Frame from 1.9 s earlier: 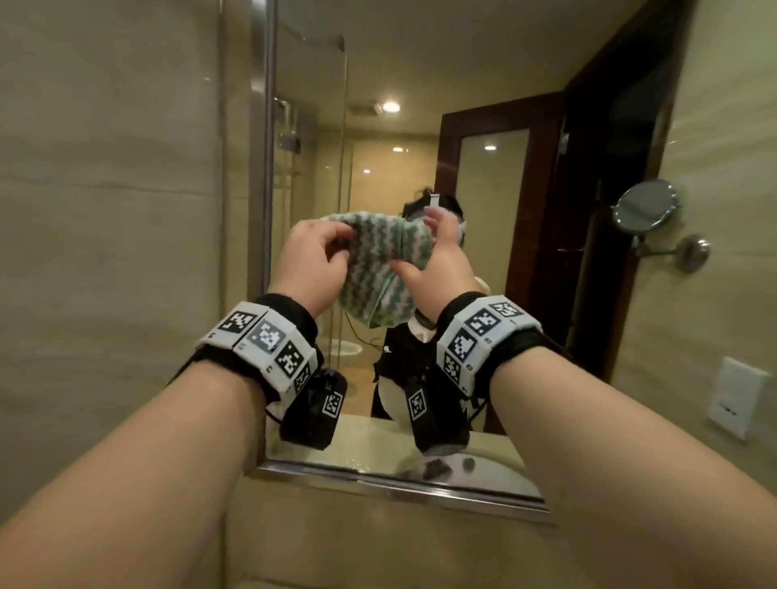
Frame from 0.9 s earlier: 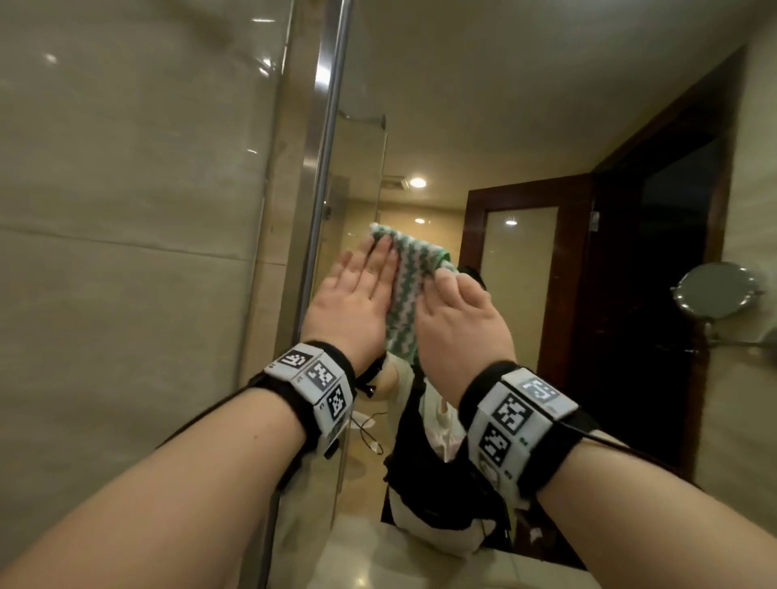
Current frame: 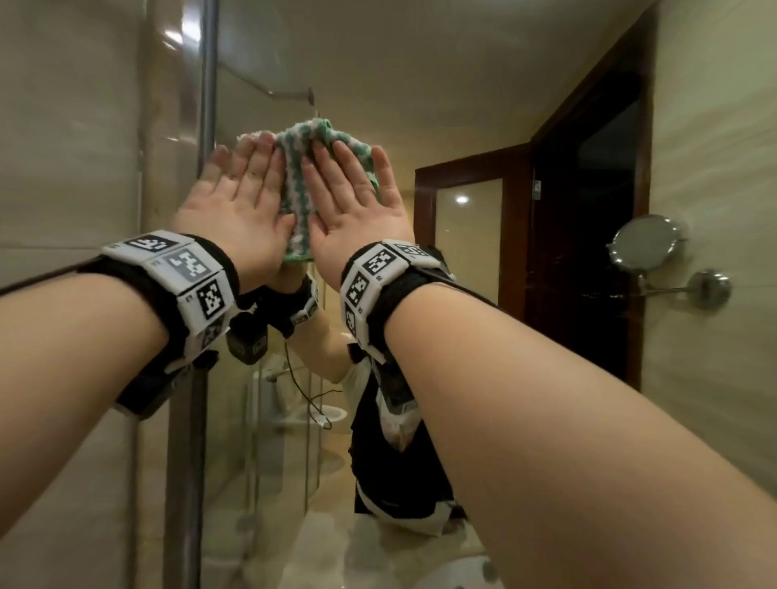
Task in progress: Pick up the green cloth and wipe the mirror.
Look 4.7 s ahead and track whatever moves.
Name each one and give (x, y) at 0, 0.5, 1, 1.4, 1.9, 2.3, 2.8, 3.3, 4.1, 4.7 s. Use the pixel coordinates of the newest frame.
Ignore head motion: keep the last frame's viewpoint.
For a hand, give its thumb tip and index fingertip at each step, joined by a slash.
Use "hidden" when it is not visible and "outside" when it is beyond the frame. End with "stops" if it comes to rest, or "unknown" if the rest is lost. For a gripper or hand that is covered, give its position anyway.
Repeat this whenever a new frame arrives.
green and white zigzag cloth: (300, 194) (481, 205) (712, 241) (709, 253) (558, 261) (432, 258) (259, 249) (268, 258) (542, 302) (704, 339)
left hand: (293, 204)/(275, 141) (476, 219)/(461, 150) (707, 255)/(702, 180) (700, 266)/(700, 191) (551, 275)/(543, 207) (428, 271)/(409, 205) (261, 266)/(236, 199) (268, 276)/(246, 208) (536, 316)/(518, 249) (705, 359)/(692, 285)
right hand: (304, 207)/(305, 149) (487, 227)/(491, 169) (706, 270)/(734, 212) (700, 282)/(722, 222) (555, 288)/(576, 225) (434, 285)/(446, 219) (262, 273)/(268, 209) (272, 281)/(273, 219) (547, 331)/(562, 269) (693, 368)/(706, 306)

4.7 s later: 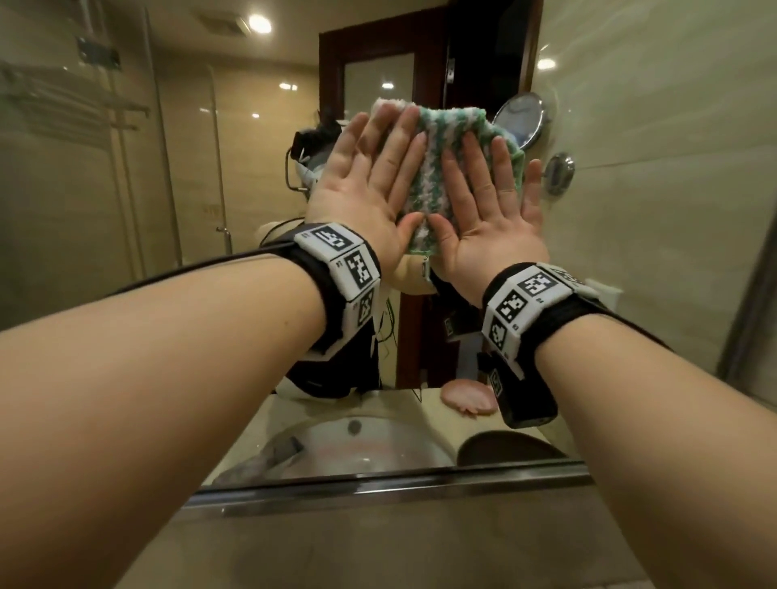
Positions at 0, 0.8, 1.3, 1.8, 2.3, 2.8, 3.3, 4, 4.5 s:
green and white zigzag cloth: (436, 180) (270, 158) outside outside (25, 208) (274, 234) (375, 250) (227, 275) outside
left hand: (430, 199)/(415, 112) (270, 188)/(239, 89) outside outside (50, 233)/outside (277, 258)/(237, 170) (375, 275)/(351, 190) (226, 307)/(190, 224) (3, 338)/outside
right hand: (431, 214)/(449, 147) (271, 197)/(278, 115) outside outside (37, 244)/(15, 157) (276, 266)/(279, 191) (381, 277)/(389, 209) (226, 307)/(228, 233) outside

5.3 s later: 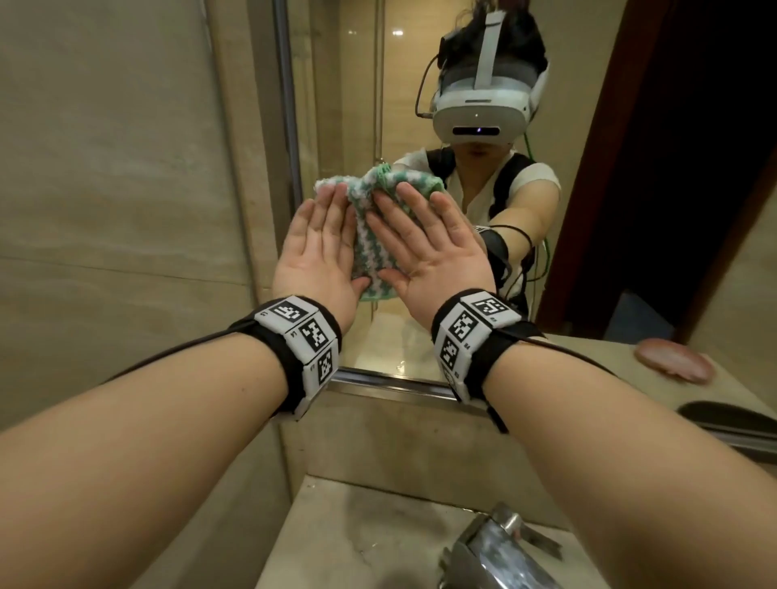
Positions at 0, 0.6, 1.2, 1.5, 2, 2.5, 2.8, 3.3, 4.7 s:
green and white zigzag cloth: (368, 233) (607, 273) (763, 302) (713, 303) (497, 295) (342, 309) (359, 313) (511, 323) (535, 349)
left hand: (375, 259)/(341, 188) (597, 300)/(595, 225) (734, 333)/(756, 255) (681, 332)/(709, 260) (483, 322)/(476, 261) (346, 328)/(313, 283) (364, 333)/(325, 285) (508, 345)/(486, 285) (507, 366)/(528, 318)
right hand: (384, 265)/(384, 210) (603, 307)/(616, 244) (752, 351)/(768, 277) (696, 343)/(738, 278) (505, 330)/(504, 273) (359, 341)/(334, 295) (388, 343)/(365, 298) (530, 355)/(516, 303) (568, 371)/(546, 330)

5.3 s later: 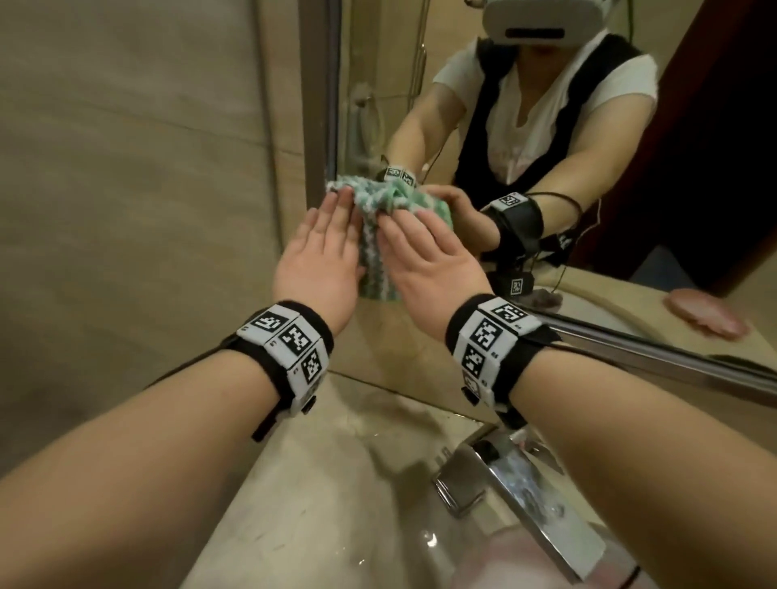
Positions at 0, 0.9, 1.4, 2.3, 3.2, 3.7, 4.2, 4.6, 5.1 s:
green and white zigzag cloth: (373, 234) (405, 285) (531, 316) outside outside outside outside outside outside
left hand: (367, 251)/(354, 194) (355, 323)/(374, 292) (505, 323)/(512, 306) outside outside outside outside outside (762, 311)/outside
right hand: (401, 268)/(393, 237) (422, 297)/(411, 275) (553, 329)/(537, 307) outside outside outside outside outside outside

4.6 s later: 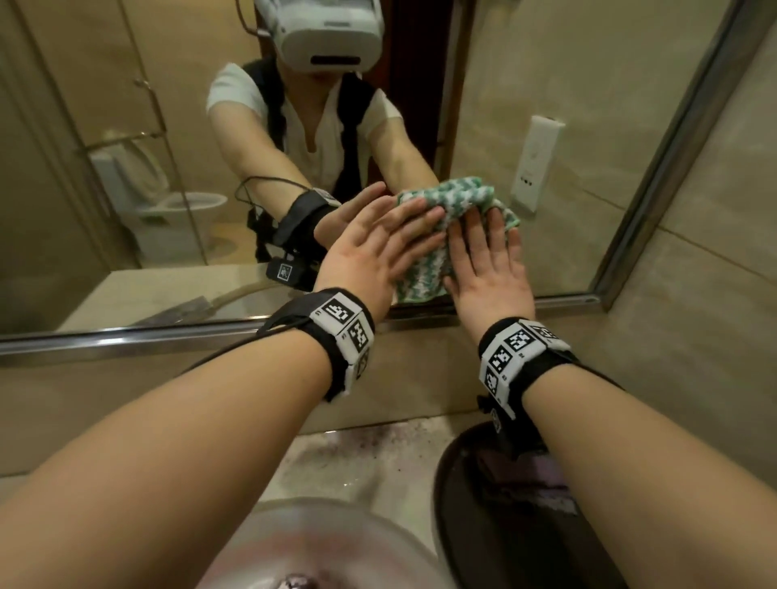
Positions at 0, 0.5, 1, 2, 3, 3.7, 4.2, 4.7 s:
green and white zigzag cloth: (442, 237) (222, 236) (227, 233) (589, 198) (481, 169) (185, 101) (232, 86) (467, 81)
left hand: (410, 269)/(447, 214) (181, 270)/(213, 212) (192, 272)/(214, 212) (560, 230)/(599, 174) (450, 221)/(478, 133) (174, 143)/(149, 39) (233, 137)/outside (451, 131)/(455, 5)
right hand: (445, 271)/(457, 217) (245, 268)/(225, 208) (248, 271)/(231, 207) (576, 232)/(607, 173) (474, 211)/(498, 140) (208, 156)/(185, 52) (257, 158)/(241, 46) (466, 133)/(502, 36)

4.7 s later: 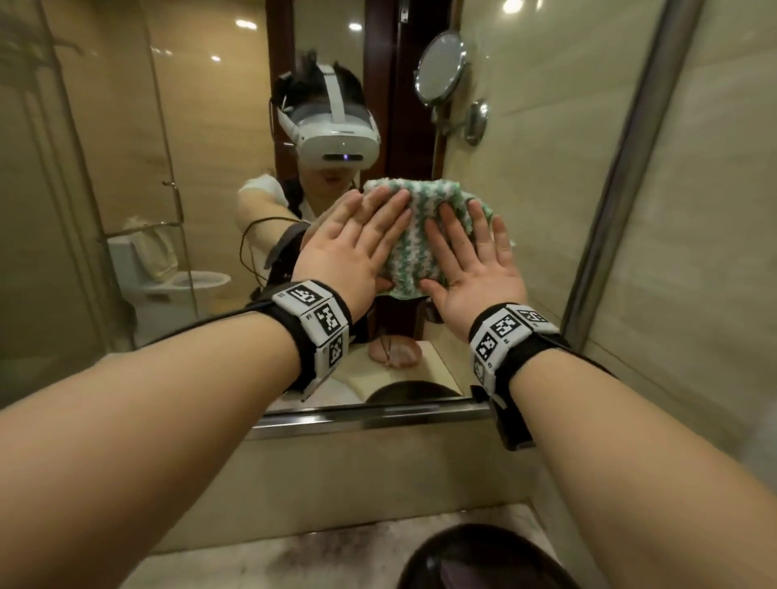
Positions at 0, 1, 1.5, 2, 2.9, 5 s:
green and white zigzag cloth: (415, 237) (548, 225) (367, 180) (227, 131) (490, 121) outside
left hand: (405, 269)/(402, 193) (524, 255)/(549, 188) (338, 211)/(355, 132) (209, 159)/(195, 72) (472, 144)/(494, 68) outside
right hand: (418, 270)/(437, 212) (537, 260)/(562, 201) (373, 225)/(382, 147) (245, 182)/(231, 94) (482, 165)/(505, 93) (126, 42)/outside

